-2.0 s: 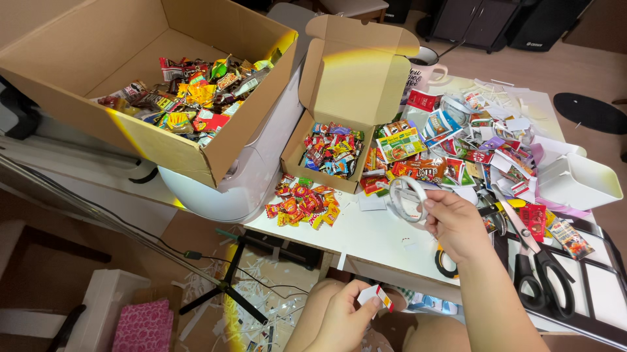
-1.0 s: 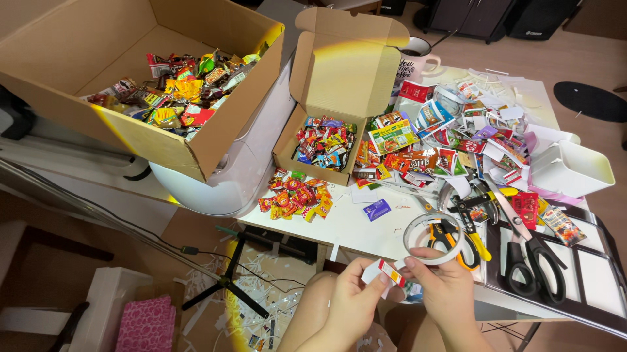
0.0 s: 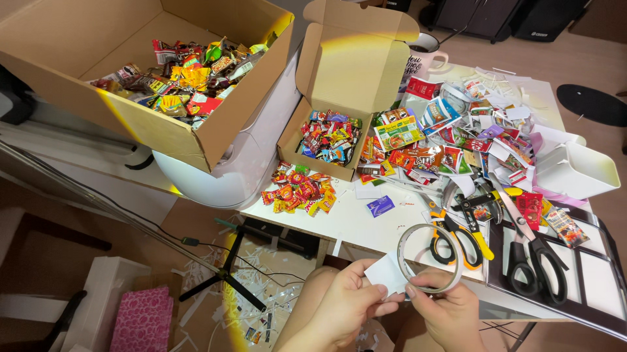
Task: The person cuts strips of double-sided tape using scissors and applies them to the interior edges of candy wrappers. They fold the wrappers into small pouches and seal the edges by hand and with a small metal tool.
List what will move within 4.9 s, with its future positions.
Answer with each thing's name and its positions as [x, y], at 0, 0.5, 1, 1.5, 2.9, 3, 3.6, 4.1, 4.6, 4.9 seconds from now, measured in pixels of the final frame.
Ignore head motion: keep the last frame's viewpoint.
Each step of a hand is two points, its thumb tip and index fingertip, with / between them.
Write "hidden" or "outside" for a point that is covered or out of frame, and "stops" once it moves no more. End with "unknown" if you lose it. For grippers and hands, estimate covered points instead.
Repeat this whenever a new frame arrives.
white double-sided tape roll: [429, 259] [426, 261] [433, 268] [442, 266] [438, 278] [437, 277] [448, 259] [440, 280] [395, 319] [414, 233]
red wrapper with white back: [387, 275] [390, 275] [387, 271] [390, 278] [385, 279] [384, 278] [380, 273] [385, 280] [384, 278] [355, 259]
left hand: [388, 287]/[387, 267] [390, 288]/[387, 266] [396, 287]/[385, 264] [403, 291]/[391, 266] [403, 290]/[384, 261] [400, 289]/[381, 264] [390, 286]/[377, 255] [392, 296]/[377, 250] [366, 269]/[366, 258] [359, 265]/[341, 242]
right hand: [410, 289]/[414, 283] [408, 291]/[411, 286] [405, 293]/[408, 286] [413, 290]/[416, 281] [411, 294]/[416, 289] [410, 294]/[415, 290] [401, 289]/[408, 273] [404, 290]/[417, 291] [412, 299]/[410, 308] [407, 255]/[416, 234]

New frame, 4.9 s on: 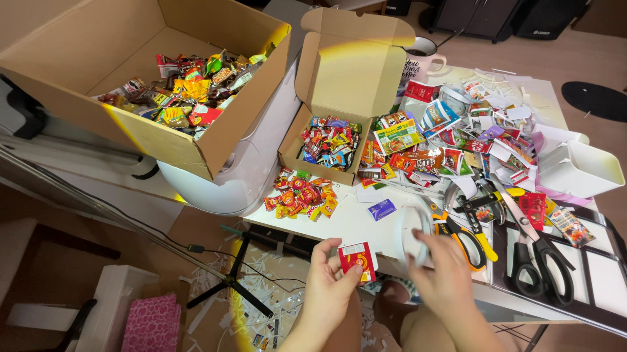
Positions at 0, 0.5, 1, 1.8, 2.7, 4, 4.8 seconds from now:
white double-sided tape roll: [414, 235] [387, 214] stops
red wrapper with white back: [357, 262] [370, 264] [380, 268] [379, 263] [363, 241] [367, 247] [369, 257]
orange and black scissors: [446, 226] [446, 226] [444, 225] [474, 216] [394, 298] [395, 299] [398, 304]
left hand: [361, 268]/[343, 245] [372, 273]/[375, 256] [382, 278]/[383, 258] [381, 273]/[385, 255] [368, 254]/[364, 231] [374, 260]/[353, 224] [370, 258]/[382, 249]
right hand: [409, 257]/[417, 235] [393, 260]/[396, 232] [448, 249]/[453, 231] [498, 237]/[490, 210] [392, 326]/[381, 296] [391, 329]/[385, 294] [432, 334]/[383, 306]

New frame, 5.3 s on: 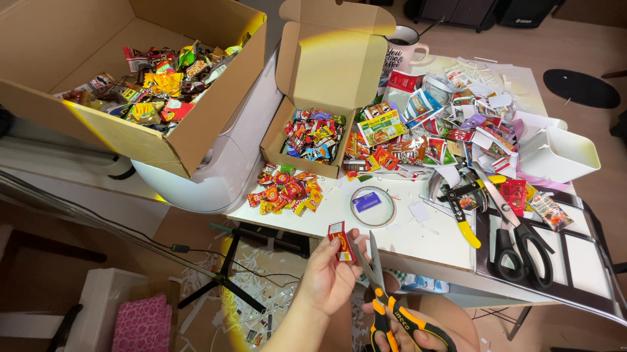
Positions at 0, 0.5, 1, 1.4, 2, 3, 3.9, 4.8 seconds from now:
red wrapper with white back: [340, 242] [351, 245] [368, 257] [322, 237] [372, 274] [382, 278] [385, 277] [383, 268]
orange and black scissors: [384, 299] [386, 317] [385, 316] [415, 257] [429, 214] stops
left hand: [339, 241]/[346, 232] [338, 257]/[361, 251] [366, 269]/[361, 271] [322, 243]/[325, 240] [374, 293]/[380, 289] [373, 291]/[387, 271] [374, 291]/[374, 281] [376, 288]/[378, 269]
right hand: [417, 324]/[368, 308] [383, 318]/[364, 325] [387, 318]/[366, 324] [418, 296]/[416, 249] [411, 254]/[412, 242] [404, 280]/[401, 280] [394, 280]/[411, 245] [396, 289]/[400, 283]

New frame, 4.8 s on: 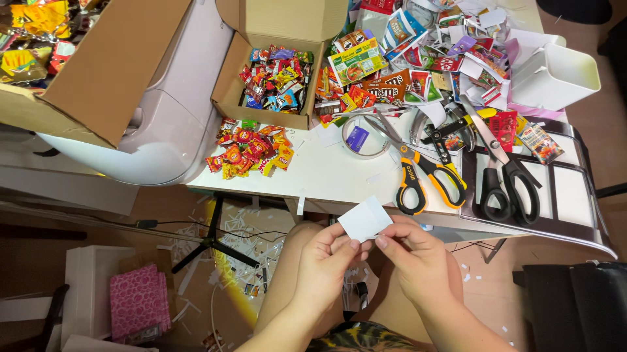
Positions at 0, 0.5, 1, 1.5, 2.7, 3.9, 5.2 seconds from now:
red wrapper with white back: [364, 220] [365, 224] [361, 229] [364, 231] [361, 231] [281, 230] [340, 252]
left hand: [358, 242]/[359, 221] [361, 245]/[364, 231] [369, 248]/[365, 225] [369, 248]/[364, 225] [361, 235]/[365, 229] [275, 228]/[283, 220] [340, 240]/[345, 235]
right hand: [379, 241]/[382, 234] [379, 238]/[383, 237] [376, 241]/[378, 238] [384, 245]/[395, 210] [384, 248]/[376, 240] [313, 216]/[306, 215] [359, 246]/[360, 254]

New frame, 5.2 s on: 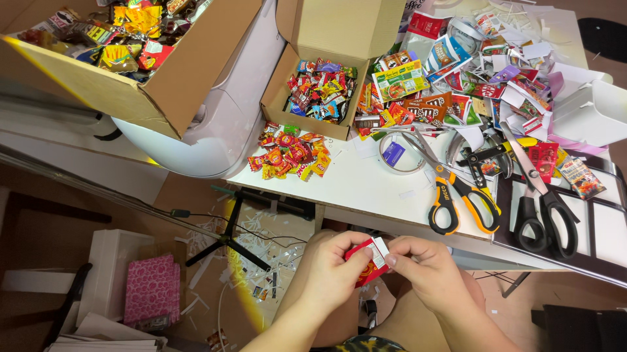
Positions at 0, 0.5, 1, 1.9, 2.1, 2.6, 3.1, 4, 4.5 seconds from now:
red wrapper with white back: [368, 261] [374, 261] [379, 264] stops
left hand: [370, 249]/[375, 245] [377, 246]/[382, 247] [376, 242]/[381, 251] [375, 242]/[381, 252] [378, 244]/[383, 252] [382, 243]/[383, 252] [384, 243]/[385, 250] [388, 247]/[389, 253] [381, 249]/[380, 256]
right hand: [387, 257]/[388, 266] [390, 259]/[389, 270] [394, 263]/[390, 270] [395, 261]/[394, 272] [395, 261]/[393, 271] [397, 262]/[392, 272] [399, 259]/[399, 276] [395, 259]/[386, 256] [392, 265]/[389, 269]

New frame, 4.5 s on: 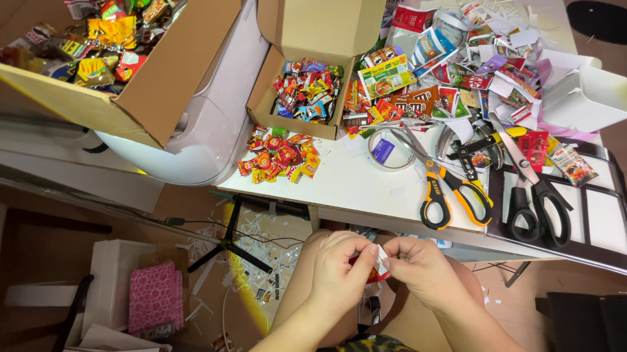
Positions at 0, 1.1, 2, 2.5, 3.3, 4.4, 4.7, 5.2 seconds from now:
red wrapper with white back: [376, 264] [384, 240] [366, 234] [347, 214] [344, 206] stops
orange and black scissors: [437, 172] [437, 172] [439, 173] [427, 229] [379, 256] stops
left hand: [374, 248]/[373, 255] [373, 252]/[377, 257] [367, 244]/[367, 235] [358, 223]/[358, 219] [357, 214]/[355, 209] stops
right hand: [387, 262]/[385, 267] [420, 239]/[409, 223] [443, 210]/[454, 185] [426, 270]/[433, 221] [383, 291]/[378, 249] stops

